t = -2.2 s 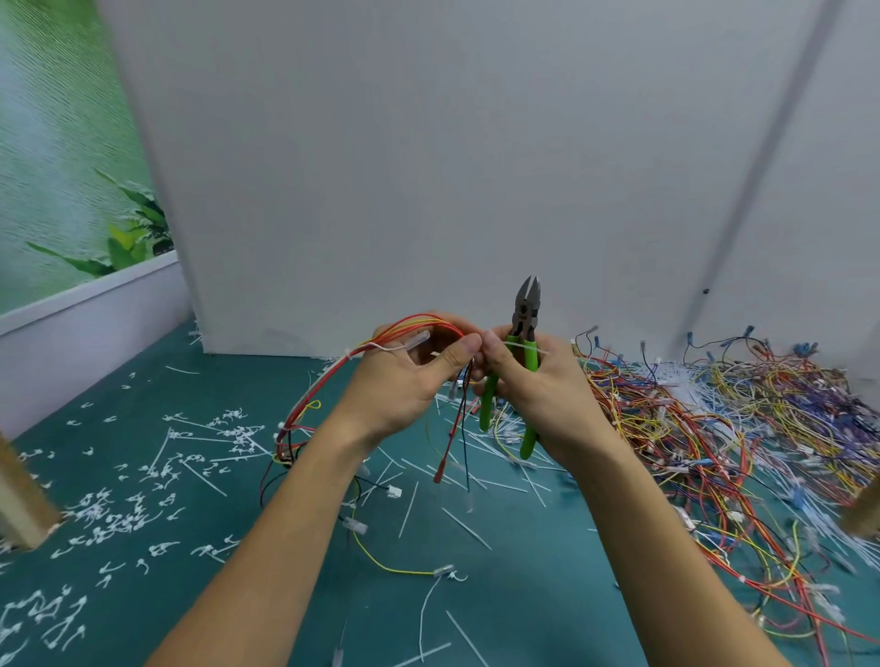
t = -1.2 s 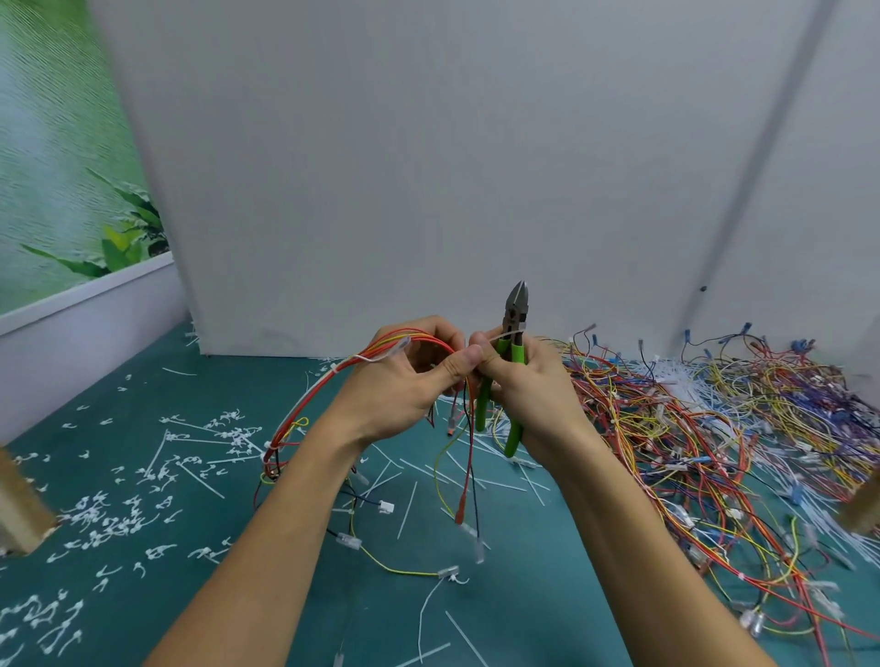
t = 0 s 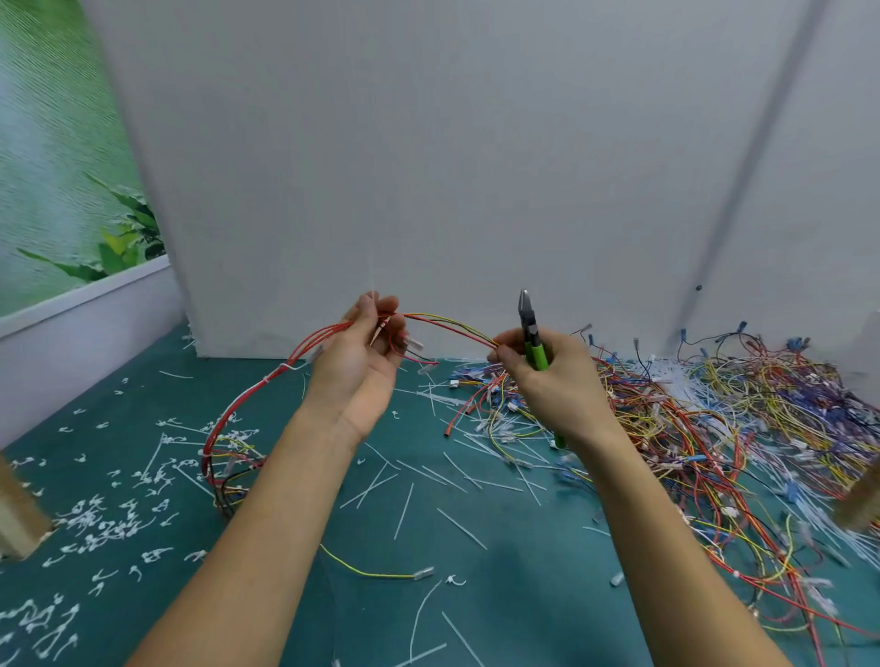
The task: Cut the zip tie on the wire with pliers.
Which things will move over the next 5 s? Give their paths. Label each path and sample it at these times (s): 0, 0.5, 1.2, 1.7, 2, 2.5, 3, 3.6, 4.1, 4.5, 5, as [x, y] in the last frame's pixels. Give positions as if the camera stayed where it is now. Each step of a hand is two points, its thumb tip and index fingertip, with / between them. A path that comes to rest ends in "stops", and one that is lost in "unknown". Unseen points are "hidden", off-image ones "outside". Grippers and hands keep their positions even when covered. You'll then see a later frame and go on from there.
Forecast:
green-handled cutting pliers: [536, 353] [561, 339] [560, 374] [534, 355] [543, 367] [468, 362] [451, 371] [453, 368] [457, 366] stops
left hand: [371, 299]/[379, 296] [373, 297]/[393, 286] [392, 298]/[419, 307] [403, 303]/[414, 285] [404, 316]/[416, 317] [397, 307]/[397, 324] [394, 297]/[398, 312] [396, 298]/[406, 297] [390, 298]/[404, 296] [386, 297]/[400, 296] [384, 300]/[402, 317]
right hand: [502, 347]/[496, 347] [531, 323]/[523, 317] [558, 348]/[546, 348] [527, 330]/[515, 361] [546, 330]/[514, 350] [450, 394]/[454, 353] [442, 406]/[431, 355] [445, 394]/[430, 360] [450, 394]/[430, 362] [453, 387]/[433, 358] [455, 381]/[432, 358]

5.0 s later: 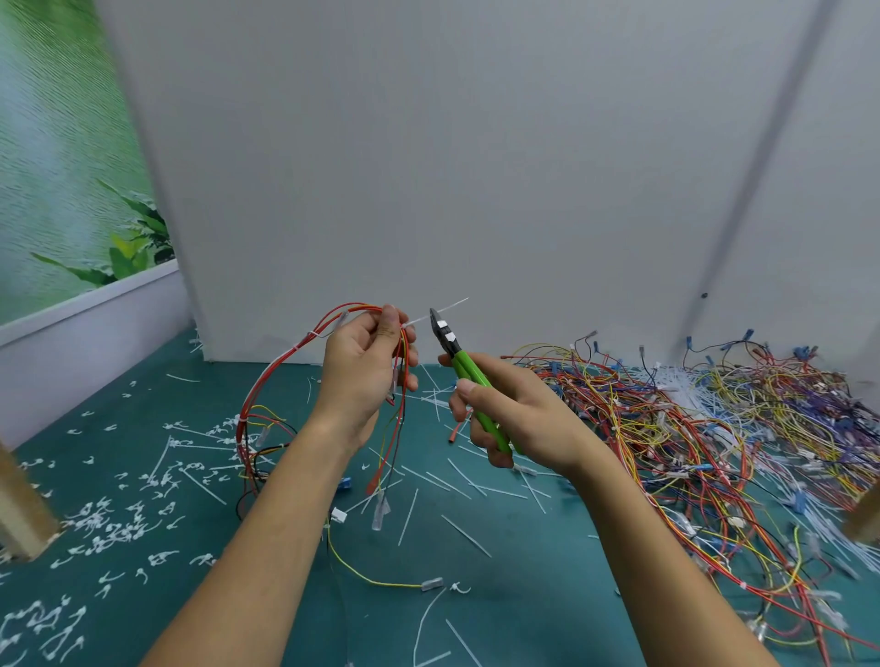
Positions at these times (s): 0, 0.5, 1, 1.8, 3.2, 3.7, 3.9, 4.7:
green-handled cutting pliers: [466, 367] [481, 357] [477, 360] [476, 358] [469, 362] [464, 365] [460, 367] [455, 367]
right hand: [460, 387]/[438, 365] [474, 372]/[453, 351] [461, 373]/[445, 356] [463, 378]/[446, 355] [462, 388]/[439, 363] [455, 391]/[433, 371] [447, 393]/[429, 372] [447, 390]/[425, 373]

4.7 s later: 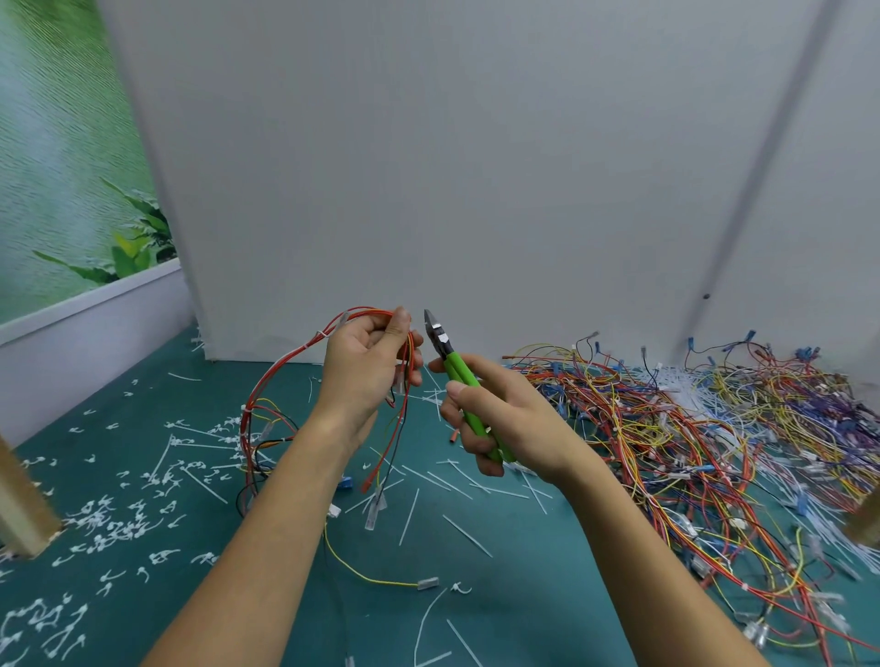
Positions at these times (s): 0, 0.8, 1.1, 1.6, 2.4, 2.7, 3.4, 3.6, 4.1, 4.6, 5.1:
left hand: [403, 309]/[412, 328] [409, 308]/[413, 329] [412, 309]/[416, 329] [409, 307]/[415, 326] [412, 307]/[417, 327] [412, 307]/[416, 328] [412, 305]/[410, 322] [408, 303]/[405, 319] [412, 306]/[409, 322] [415, 304]/[413, 311] [407, 303]/[408, 307]
right hand: [450, 390]/[427, 372] [443, 387]/[426, 372] [447, 391]/[427, 374] [441, 386]/[426, 373] [442, 391]/[422, 372] [442, 385]/[421, 371] [451, 390]/[424, 374] [454, 392]/[423, 377] [448, 393]/[420, 377] [445, 383]/[419, 371] [453, 370]/[426, 364]

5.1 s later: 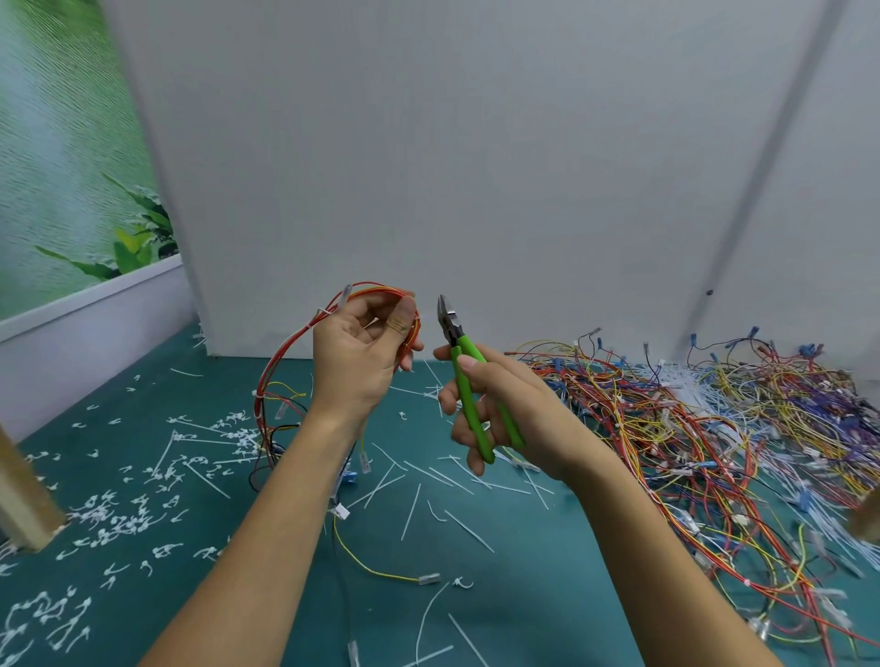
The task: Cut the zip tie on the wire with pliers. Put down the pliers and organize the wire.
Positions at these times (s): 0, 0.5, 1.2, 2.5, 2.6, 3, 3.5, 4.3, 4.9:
green-handled cutting pliers: [465, 352] [452, 362] [455, 362] [456, 364] [453, 364] [461, 356] [503, 458] [477, 485] [481, 482]
multicolored wire harness: [320, 314] [320, 314] [323, 315] [318, 315] [317, 315] [321, 314] [323, 320] [324, 332] [408, 327]
left hand: [409, 298]/[410, 303] [407, 293]/[409, 305] [412, 302]/[412, 311] [403, 295]/[405, 309] [402, 294]/[404, 310] [408, 297]/[408, 312] [406, 305]/[410, 319] [416, 314]/[428, 316] [458, 339]/[466, 332]
right hand: [455, 365]/[428, 359] [442, 382]/[421, 370] [447, 381]/[427, 368] [448, 389]/[424, 374] [443, 390]/[422, 374] [450, 376]/[433, 364] [494, 481]/[513, 458] [462, 506]/[494, 469] [506, 337]/[487, 337]

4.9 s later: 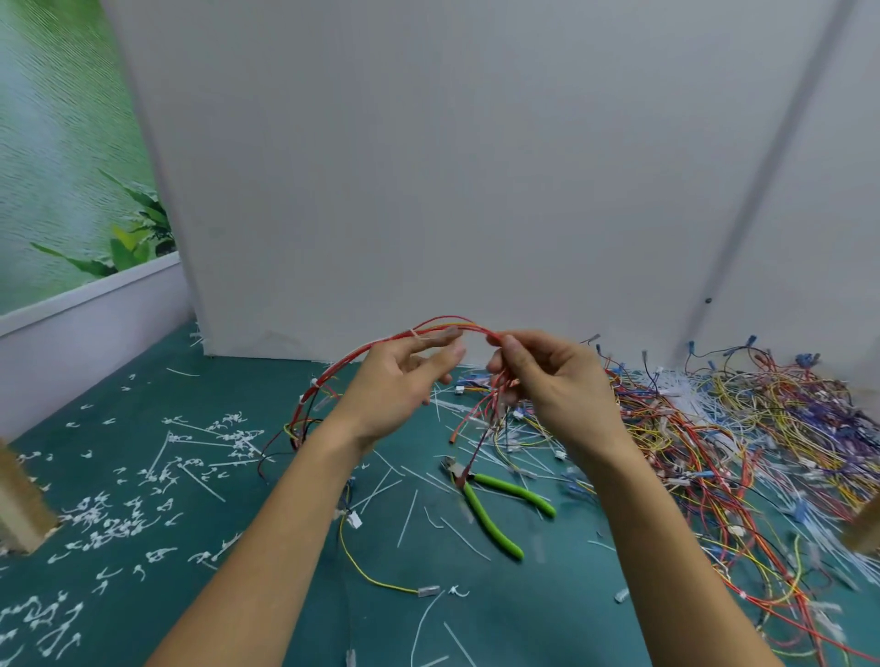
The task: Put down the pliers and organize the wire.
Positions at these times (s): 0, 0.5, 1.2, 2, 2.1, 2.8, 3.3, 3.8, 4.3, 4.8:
multicolored wire harness: [408, 333] [443, 306] [430, 349] [434, 358] [409, 364] [374, 353] [347, 363] [339, 374] [334, 423] [376, 511]
left hand: [458, 346]/[466, 340] [373, 307]/[402, 322] [374, 298]/[396, 303] [438, 321]/[463, 341] [418, 310]/[457, 313] [373, 305]/[390, 326] [351, 290]/[361, 309] [357, 298]/[376, 317] [366, 339]/[356, 364] [460, 386]/[467, 413]
right hand: [507, 345]/[488, 344] [575, 333]/[562, 310] [592, 314]/[590, 293] [523, 341]/[489, 352] [511, 344]/[464, 340] [534, 324]/[524, 306] [475, 405]/[454, 388] [404, 425]/[429, 375] [450, 387]/[451, 389] [461, 385]/[462, 395]

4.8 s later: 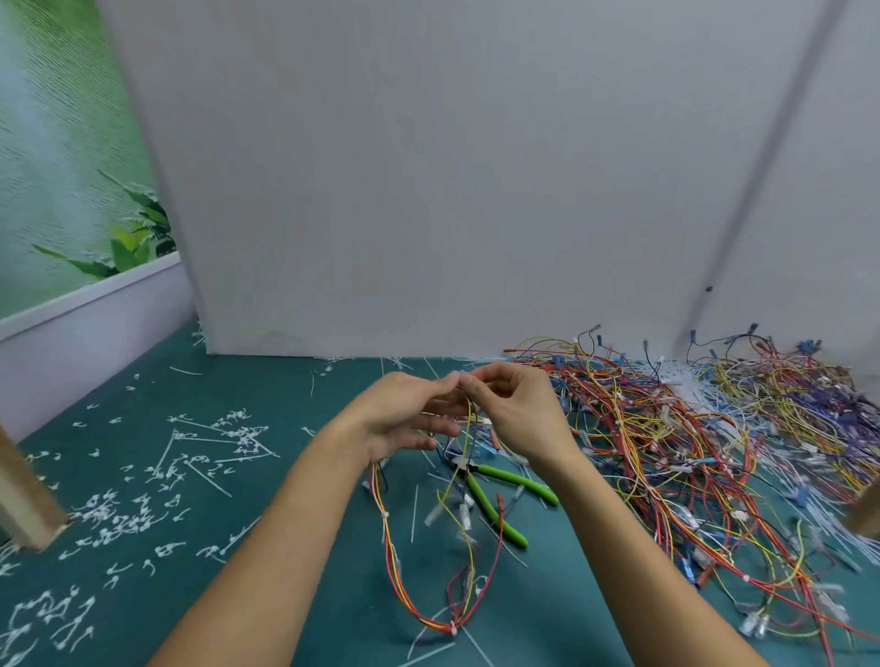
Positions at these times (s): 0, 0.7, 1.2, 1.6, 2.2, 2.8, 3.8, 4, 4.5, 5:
green-handled cutting pliers: [485, 483] [479, 484] [506, 384] [496, 348] [459, 368] [456, 366] [459, 354] [461, 353] [536, 407] [516, 492]
multicolored wire harness: [381, 502] [336, 475] [313, 494] [395, 371] [409, 385] [408, 394] [415, 417] [416, 418] [403, 412] [389, 397]
left hand: [462, 377]/[469, 404] [391, 316]/[401, 323] [377, 303]/[391, 308] [387, 297]/[404, 301] [415, 301]/[427, 303] [423, 309]/[432, 310] [429, 307]/[452, 322] [436, 306]/[465, 334] [347, 281]/[378, 285] [303, 252]/[329, 238]
right hand: [463, 376]/[464, 387] [458, 499]/[497, 476] [530, 350]/[511, 376] [496, 339]/[454, 342] [452, 365]/[424, 368] [443, 368]/[424, 372] [449, 358]/[428, 363] [453, 357]/[445, 373] [518, 417]/[529, 422] [499, 486]/[526, 481]

